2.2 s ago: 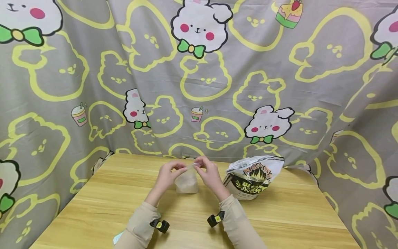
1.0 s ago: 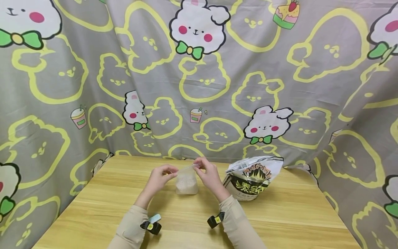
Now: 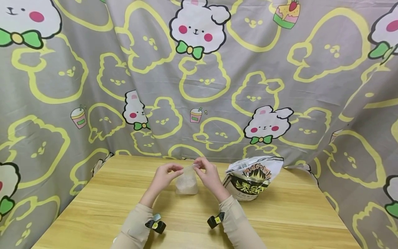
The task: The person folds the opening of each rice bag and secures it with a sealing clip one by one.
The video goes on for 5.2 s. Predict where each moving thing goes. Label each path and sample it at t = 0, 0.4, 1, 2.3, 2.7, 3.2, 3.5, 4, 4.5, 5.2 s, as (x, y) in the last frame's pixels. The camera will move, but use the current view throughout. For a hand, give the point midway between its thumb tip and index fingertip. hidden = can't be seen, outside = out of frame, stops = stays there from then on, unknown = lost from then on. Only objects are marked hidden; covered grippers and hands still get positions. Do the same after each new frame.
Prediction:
left hand: (183, 171) (188, 168) (190, 167) (185, 170) (179, 172) (177, 173) (176, 174) (171, 177) (160, 185) (144, 200)

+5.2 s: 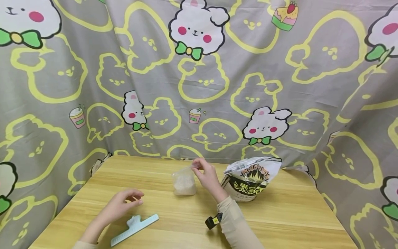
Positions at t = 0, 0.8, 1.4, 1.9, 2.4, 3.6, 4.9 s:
light blue sealing clip: (135, 228) (135, 228) (132, 228) (130, 224) (129, 215) (137, 200) (151, 180)
left hand: (142, 200) (137, 215) (134, 222) (134, 217) (134, 211) (139, 190) (150, 176)

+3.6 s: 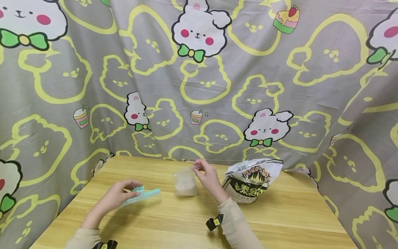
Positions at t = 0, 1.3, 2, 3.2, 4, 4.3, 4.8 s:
light blue sealing clip: (141, 196) (155, 179) (158, 177) (160, 180) (162, 179) (163, 179) (166, 178)
left hand: (140, 190) (152, 176) (155, 176) (158, 178) (159, 178) (161, 178) (164, 176)

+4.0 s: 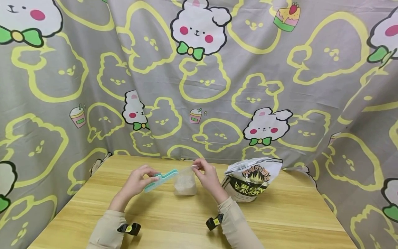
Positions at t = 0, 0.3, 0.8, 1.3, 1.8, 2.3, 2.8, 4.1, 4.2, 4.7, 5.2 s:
light blue sealing clip: (161, 179) (162, 179) (166, 178) (168, 176) (170, 176) (171, 175) (171, 175) (175, 173) stops
left hand: (158, 178) (161, 178) (163, 176) (166, 175) (169, 175) (169, 174) (169, 174) (173, 173) unknown

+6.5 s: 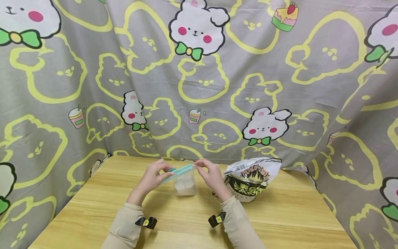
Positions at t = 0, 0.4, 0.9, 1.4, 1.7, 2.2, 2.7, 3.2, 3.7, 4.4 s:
left hand: (174, 174) (175, 174) (177, 173) (177, 173) (178, 172) (179, 171) stops
right hand: (195, 166) (195, 166) (195, 166) (195, 166) (196, 166) (197, 165) (197, 164) (194, 167) (193, 176) (193, 176)

